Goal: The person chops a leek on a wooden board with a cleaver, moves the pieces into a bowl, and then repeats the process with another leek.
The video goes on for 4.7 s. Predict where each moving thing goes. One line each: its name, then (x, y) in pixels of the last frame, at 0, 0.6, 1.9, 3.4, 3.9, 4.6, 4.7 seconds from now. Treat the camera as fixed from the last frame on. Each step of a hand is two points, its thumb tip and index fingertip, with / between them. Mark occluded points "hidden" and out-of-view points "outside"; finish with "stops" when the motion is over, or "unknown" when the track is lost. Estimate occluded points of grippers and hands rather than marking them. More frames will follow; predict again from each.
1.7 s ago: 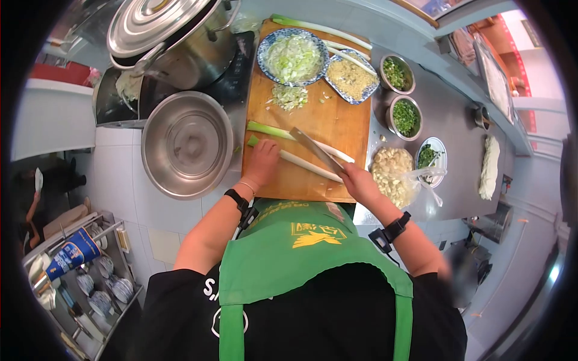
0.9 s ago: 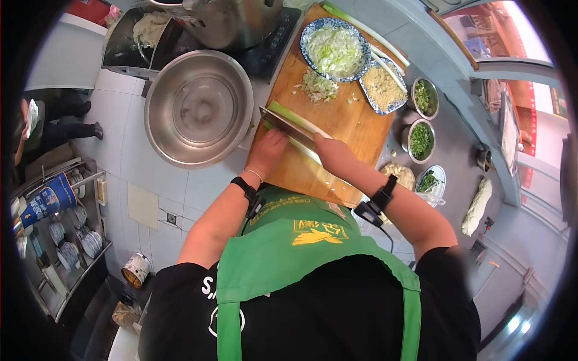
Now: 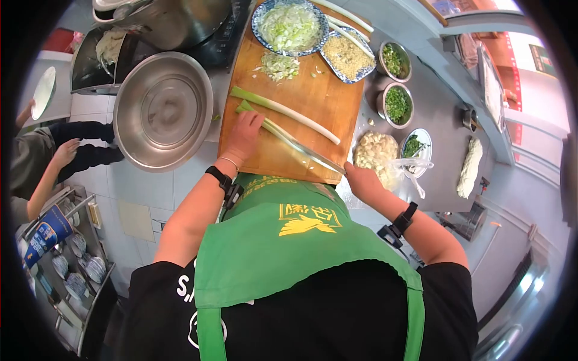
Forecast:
steel cleaver: (316, 157) (315, 160) (261, 114) (310, 168) (325, 134) (264, 85) (261, 84)
left hand: (257, 128)/(262, 122) (252, 119)/(261, 110) (243, 130)/(249, 122) (253, 129)/(256, 118) (261, 120)/(262, 110) (257, 106)/(260, 98) (256, 106)/(259, 98)
right hand: (351, 176)/(349, 170) (345, 178)/(343, 171) (291, 133)/(295, 126) (340, 194)/(338, 185) (342, 165)/(346, 162) (298, 101)/(300, 95) (295, 101)/(296, 94)

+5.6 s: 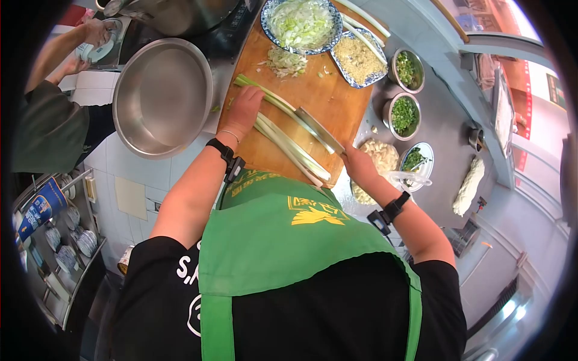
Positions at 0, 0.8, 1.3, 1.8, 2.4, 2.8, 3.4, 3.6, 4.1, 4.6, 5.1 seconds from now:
steel cleaver: (319, 130) (291, 96) (289, 101) (279, 97) (269, 94) (294, 114) (318, 135) (343, 127) (359, 137) (340, 133) (329, 140)
leek: (285, 144) (285, 144) (285, 144) (285, 144) (285, 144) (285, 144) (285, 144) (285, 144) (276, 114) (271, 111) (270, 113)
leek: (289, 110) (290, 118) (295, 120) (295, 120) (297, 121) (295, 120) (290, 118) (289, 116) (276, 101) hidden hidden
left hand: (259, 99)/(263, 94) (257, 102)/(263, 94) (261, 109)/(266, 100) (257, 112)/(263, 103) (257, 112)/(261, 102) (256, 111)/(261, 104) (261, 108)/(264, 104) (287, 146)/(304, 128) (302, 137)/(320, 114) (306, 141)/(321, 123) (304, 143)/(315, 136)
right hand: (342, 155)/(346, 152) (319, 121)/(323, 116) (318, 124)/(323, 120) (312, 115)/(315, 108) (301, 115)/(303, 107) (324, 137)/(327, 130) (342, 155)/(346, 152) (356, 161)/(359, 153) (361, 169)/(366, 165) (344, 166)/(347, 163) (341, 172)/(343, 166)

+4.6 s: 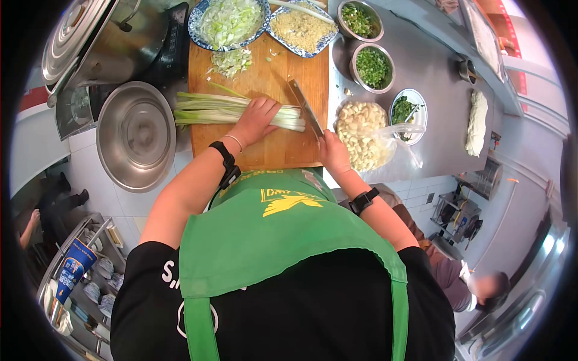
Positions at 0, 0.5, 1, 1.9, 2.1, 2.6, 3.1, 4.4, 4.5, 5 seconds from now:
steel cleaver: (306, 107) (295, 119) (295, 108) (283, 112) (286, 115) (281, 115) (272, 115) (259, 114) (255, 113) (250, 109)
leek: (237, 111) (237, 112) (237, 112) (232, 112) (232, 112) (229, 111) (226, 111) (213, 110) stops
left hand: (274, 128)/(281, 105) (274, 130)/(281, 120) (275, 129)/(279, 121) (268, 132)/(271, 118) (270, 133)/(271, 119) (262, 132)/(263, 116) (258, 130)/(258, 114) (241, 128)/(242, 112) stops
right hand: (322, 139)/(325, 136) (319, 147)/(319, 140) (318, 139)/(320, 135) (303, 138)/(305, 132) (313, 145)/(314, 140) (310, 148)/(309, 140) (299, 146)/(298, 141) (288, 146)/(288, 142) (283, 146)/(282, 140) (274, 137)/(277, 133)

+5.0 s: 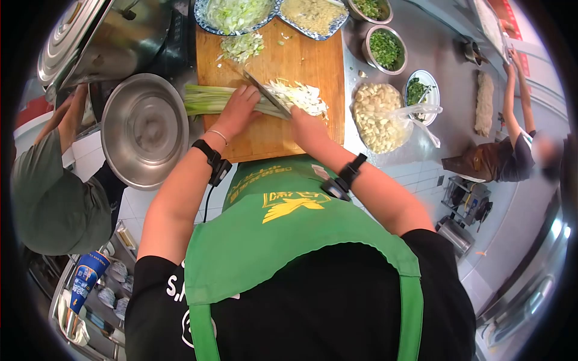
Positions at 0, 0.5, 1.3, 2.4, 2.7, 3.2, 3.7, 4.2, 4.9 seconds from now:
steel cleaver: (266, 94) (283, 98) (275, 86) (276, 86) (266, 90) (257, 89) (258, 87) (252, 87) (261, 96)
leek: (223, 101) (233, 104) (229, 104) (235, 107) (234, 108) (231, 108) (229, 108) (242, 107) (259, 108)
left hand: (256, 114)/(259, 100) (270, 115)/(266, 102) (262, 111)/(261, 100) (263, 115)/(263, 105) (265, 116)/(266, 105) (260, 116)/(259, 106) stops
right hand: (293, 122)/(296, 117) (317, 126)/(317, 122) (303, 111)/(306, 107) (307, 112)/(309, 108) (300, 112)/(300, 109) (292, 109)/(291, 104) (288, 109)/(289, 105) (285, 106)/(286, 102) (295, 119)/(296, 115)

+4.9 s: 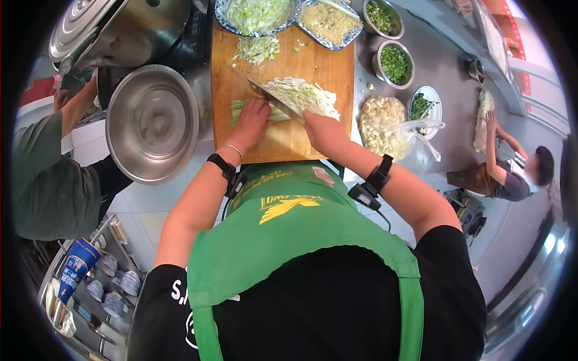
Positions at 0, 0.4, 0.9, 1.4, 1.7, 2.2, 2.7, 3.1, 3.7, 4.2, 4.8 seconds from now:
steel cleaver: (275, 99) (270, 96) (261, 98) (262, 98) (251, 99) (273, 103) (274, 106) (266, 94) (267, 107) (268, 111) (253, 108)
leek: (270, 111) (267, 112) (268, 113) (264, 115) (263, 117) (272, 114) (270, 115) (269, 115) (266, 118) (264, 119) (263, 123)
left hand: (270, 123)/(268, 111) (261, 121)/(256, 110) (260, 123)/(258, 112) (258, 127)/(254, 117) (253, 127)/(252, 116) (264, 124)/(261, 115) (262, 124)/(260, 116) (259, 127)/(258, 117) (256, 126)/(256, 118) (255, 126)/(255, 119) (251, 130)/(253, 124)
right hand: (306, 124)/(308, 121) (303, 120)/(303, 114) (297, 118)/(298, 115) (294, 122)/(297, 118) (281, 120)/(284, 115) (306, 126)/(307, 122) (305, 127)/(306, 123) (296, 118)/(298, 115) (298, 129)/(299, 122) (296, 133)/(299, 127) (285, 130)/(287, 125)

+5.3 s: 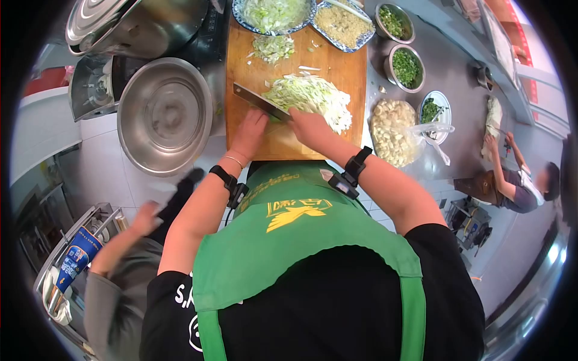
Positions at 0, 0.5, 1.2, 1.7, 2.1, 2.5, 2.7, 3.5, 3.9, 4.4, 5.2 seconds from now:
steel cleaver: (262, 102) (261, 102) (274, 115) (270, 117) (269, 120) (265, 123) (259, 113) (329, 89) (324, 81) (300, 107) (308, 107)
leek: (273, 118) (270, 120) (303, 99) (305, 100) (304, 101) (305, 101) (306, 99) (298, 93) (287, 91) (282, 104) (284, 93)
left hand: (264, 124)/(266, 120) (262, 130)/(264, 125) (260, 126)/(263, 122) (261, 127)/(263, 123) (259, 133)/(263, 128) (262, 140)/(263, 135) (262, 135)/(265, 129) (281, 108)/(276, 87) (256, 103)/(249, 84) (253, 109)/(254, 95) (258, 97)/(257, 98)
right hand: (291, 122)/(294, 116) (290, 126)/(293, 123) (298, 135)/(302, 128) (295, 136)/(297, 130) (293, 142)/(297, 136) (294, 145)/(296, 139) (289, 134)/(290, 127) (329, 122)/(334, 115) (338, 116)/(340, 109) (332, 139)/(331, 132) (341, 134)/(336, 126)

